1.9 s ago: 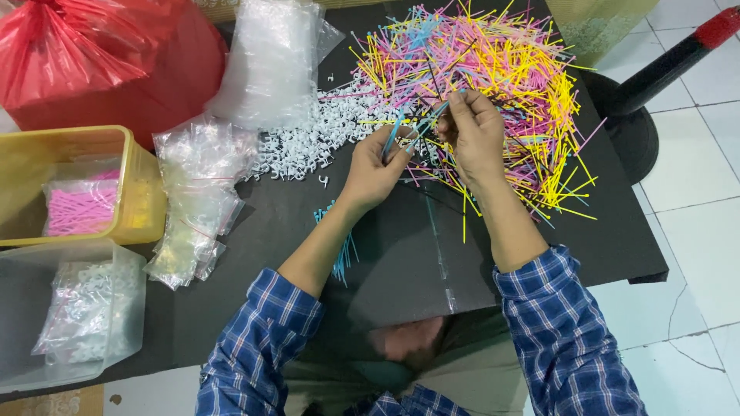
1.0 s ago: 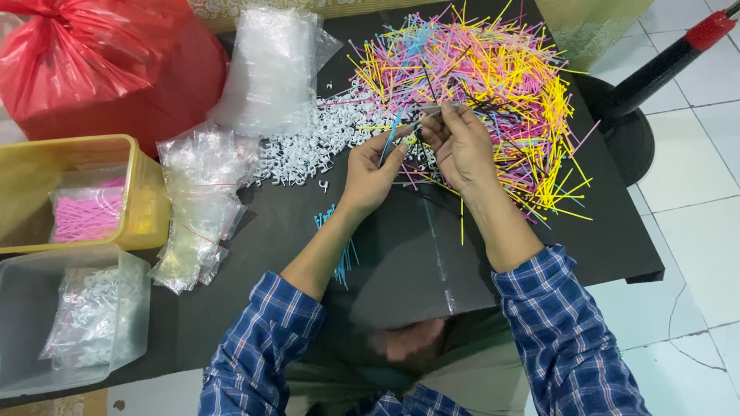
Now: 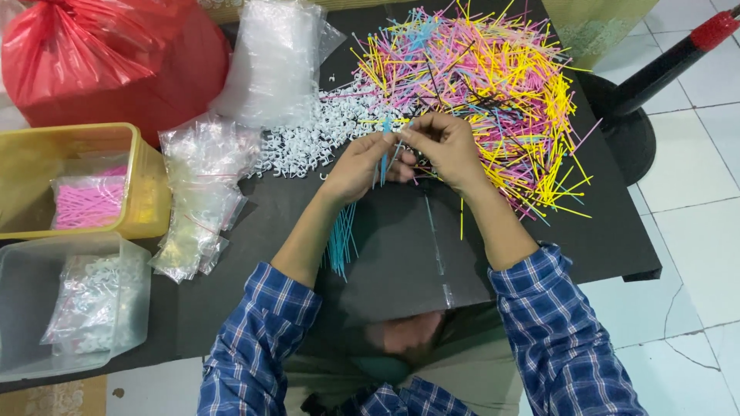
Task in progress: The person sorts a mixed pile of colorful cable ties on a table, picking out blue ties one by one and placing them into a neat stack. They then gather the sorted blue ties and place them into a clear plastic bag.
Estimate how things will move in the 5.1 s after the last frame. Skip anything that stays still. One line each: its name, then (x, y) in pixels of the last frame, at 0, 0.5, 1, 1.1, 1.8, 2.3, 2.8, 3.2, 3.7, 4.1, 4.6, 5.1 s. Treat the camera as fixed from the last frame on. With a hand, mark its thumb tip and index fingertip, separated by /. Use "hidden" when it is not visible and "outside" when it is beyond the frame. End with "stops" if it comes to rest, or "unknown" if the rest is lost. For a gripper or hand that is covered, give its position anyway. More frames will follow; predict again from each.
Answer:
small bunch of blue cable ties: (385, 153) (391, 162) (376, 138) (381, 142) (364, 215) (361, 229) hidden hidden hidden hidden hidden hidden
stack of blue cable ties: (340, 237) (340, 237) (340, 237) (340, 237) (340, 237) (340, 237) (342, 239) (346, 238) (349, 235) (352, 234) stops
left hand: (389, 132)/(407, 141) (397, 142)/(407, 153) (377, 122)/(396, 132) (380, 121)/(398, 130) (325, 246)/(313, 216) (352, 273)/(320, 229) (352, 285)/(310, 223) (356, 278)/(315, 224) (351, 269)/(327, 228) (361, 285)/(345, 230) (422, 155)/(420, 134) (438, 128)/(444, 120)
right hand: (403, 136)/(409, 131) (410, 128)/(389, 125) (385, 154)/(375, 158) (382, 152)/(376, 162) (366, 229)/(372, 237) (376, 225)/(377, 204) (372, 210)/(362, 181) (363, 204)/(352, 187) (363, 208)/(354, 195) (366, 208)/(358, 191) (493, 121)/(497, 117) (500, 125)/(499, 132)

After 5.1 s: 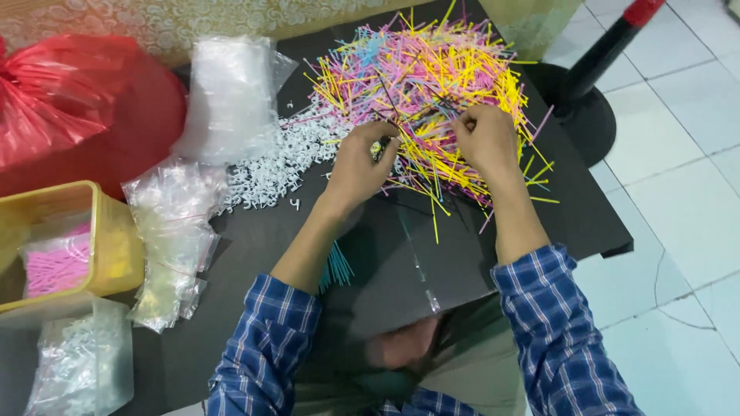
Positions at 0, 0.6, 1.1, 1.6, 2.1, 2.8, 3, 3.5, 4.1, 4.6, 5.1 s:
small bunch of blue cable ties: hidden hidden hidden hidden hidden (391, 153) (388, 158) (369, 139) (368, 135) (385, 137) (382, 132)
left hand: (395, 141)/(400, 132) (394, 145)/(398, 138) (381, 134)/(391, 136) (377, 133)/(389, 133) (380, 133)/(388, 140) (389, 146)/(395, 144) (383, 147)/(392, 153) (366, 140)/(376, 140) (370, 138)/(380, 141) (390, 145)/(392, 134) (383, 143)/(389, 142)
right hand: (459, 127)/(459, 133) (415, 140)/(414, 138) (421, 149)/(416, 133) (435, 116)/(435, 103) (421, 129)/(418, 124) (390, 136)/(389, 132) (387, 143)/(385, 143) (415, 135)/(410, 129) (406, 124)/(405, 116) (400, 131)/(398, 130) (417, 120)/(413, 118)

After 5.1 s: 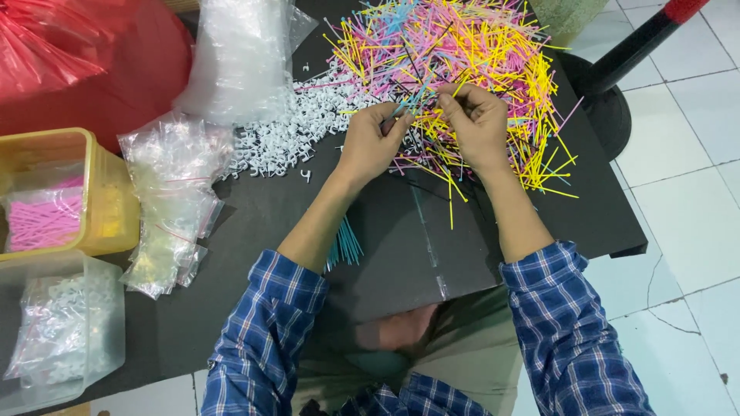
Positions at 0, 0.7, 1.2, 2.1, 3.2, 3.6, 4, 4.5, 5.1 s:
small bunch of blue cable ties: (405, 106) (409, 109) (405, 123) (410, 126) (388, 116) (402, 123) (371, 197) (354, 231) hidden
stack of blue cable ties: (341, 238) (341, 238) (341, 238) (341, 238) (341, 238) (341, 238) (341, 238) (341, 238) (326, 241)
left hand: (404, 118)/(410, 118) (410, 122)/(414, 126) (418, 128)/(419, 144) (413, 111)/(426, 119) (392, 94)/(415, 103) (397, 103)/(419, 100) (332, 154)/(334, 136) (331, 267)/(297, 227) (348, 277)/(300, 225)
right hand: (443, 97)/(439, 95) (416, 114)/(417, 104) (416, 114)/(419, 114) (412, 131)/(414, 147) (421, 124)/(407, 117) (405, 138)/(404, 145) (388, 211)/(384, 212) (366, 226)/(366, 214) (353, 252)/(350, 226)

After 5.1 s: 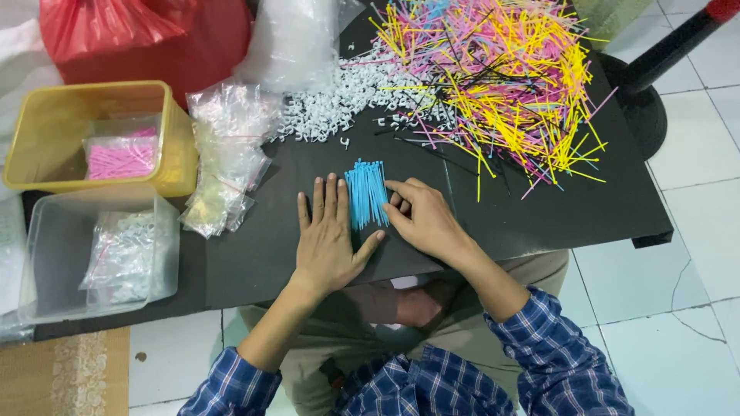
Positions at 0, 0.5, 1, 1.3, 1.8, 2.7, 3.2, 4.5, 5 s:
stack of blue cable ties: (368, 194) (384, 192) stops
left hand: (383, 233)/(342, 184) (409, 197)/(399, 155) (447, 145)/(450, 127) (446, 136)/(454, 112) (440, 129)/(446, 127) (433, 127)/(440, 124) (413, 110)/(422, 108) (395, 108)/(403, 107) (402, 114)/(415, 115)
right hand: (390, 208)/(388, 187) (470, 170)/(462, 157) (491, 147)/(488, 149) (508, 130)/(505, 128) (485, 142)/(487, 147) (494, 123)/(499, 124) (472, 90)/(475, 88) (499, 87)/(499, 84) (479, 101)/(482, 99)

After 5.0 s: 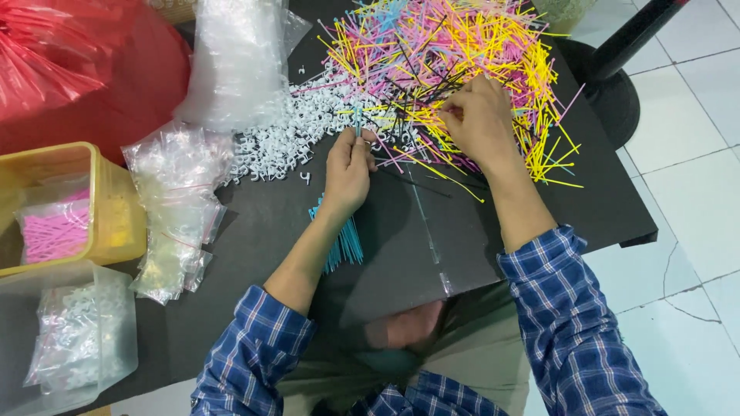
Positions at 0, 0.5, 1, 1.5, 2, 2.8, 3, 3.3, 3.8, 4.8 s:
small bunch of blue cable ties: (358, 125) (360, 125) (363, 126) (365, 126) (366, 128) (370, 128) (371, 125) (374, 130) (372, 128) (360, 118)
right hand: (444, 115)/(447, 112) (452, 99)/(453, 85) (438, 111)/(439, 102) (449, 96)/(453, 94) (434, 102)/(434, 101) (407, 120)/(411, 117) (385, 148)/(386, 142) (383, 149)/(383, 145) (384, 151)/(379, 139) (469, 115)/(475, 125)

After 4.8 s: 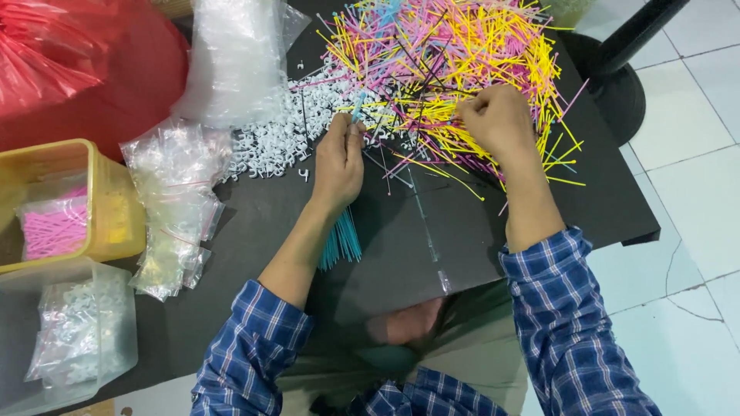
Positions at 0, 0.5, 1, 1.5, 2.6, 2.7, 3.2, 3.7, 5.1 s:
small bunch of blue cable ties: (357, 112) (359, 117) (366, 116) (369, 117) (381, 123) (386, 132) (385, 137) (374, 146) (346, 229)
left hand: (351, 127)/(365, 130) (355, 130)/(369, 135) (363, 134)/(367, 127) (366, 135)/(369, 130) (373, 134)/(390, 139) (380, 142)/(396, 147) (379, 143)/(396, 149) (372, 131)/(385, 128) (298, 216)/(283, 202)
right hand: (469, 110)/(474, 119) (449, 116)/(463, 112) (468, 86)/(467, 94) (459, 107)/(469, 87) (400, 144)/(398, 140) (393, 141)/(394, 138) (394, 126)/(380, 117) (383, 150)/(383, 151) (364, 199)/(355, 197)

